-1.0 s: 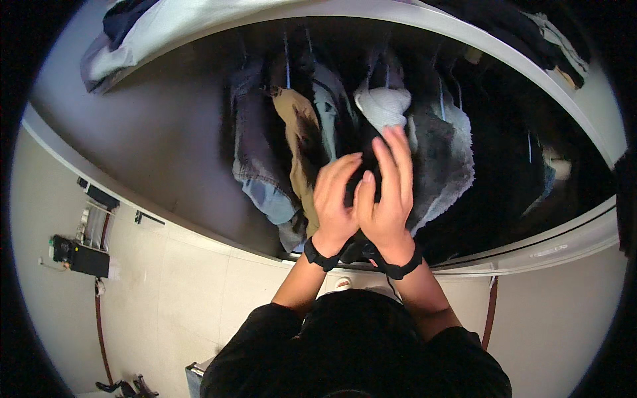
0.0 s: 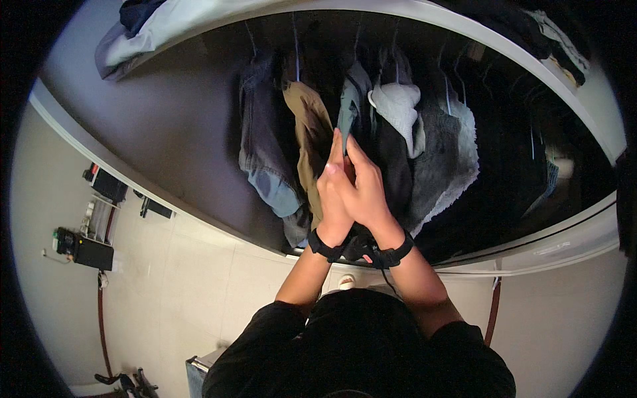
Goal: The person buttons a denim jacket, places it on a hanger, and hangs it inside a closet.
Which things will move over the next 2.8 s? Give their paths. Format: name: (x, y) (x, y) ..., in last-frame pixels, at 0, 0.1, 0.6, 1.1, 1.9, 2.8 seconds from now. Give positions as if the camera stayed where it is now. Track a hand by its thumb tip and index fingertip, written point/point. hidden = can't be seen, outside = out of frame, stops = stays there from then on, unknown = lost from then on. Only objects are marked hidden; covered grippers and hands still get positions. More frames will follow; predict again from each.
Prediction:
gray-green jacket: (349, 119) (348, 119) (347, 121) (347, 152) stops
dark gray fleece jacket: (434, 154) (434, 154) (434, 154) (439, 161) (411, 141) (440, 189)
left hand: (347, 161)/(339, 129) (349, 157)/(338, 125) (352, 167)/(340, 136) (432, 198)/(435, 167) (405, 170)/(403, 140) (505, 248)/(514, 233)
right hand: (333, 162)/(346, 129) (341, 151)/(345, 127) (355, 156)/(353, 131) (440, 200)/(450, 173) (397, 170)/(414, 137) (530, 256)/(548, 251)

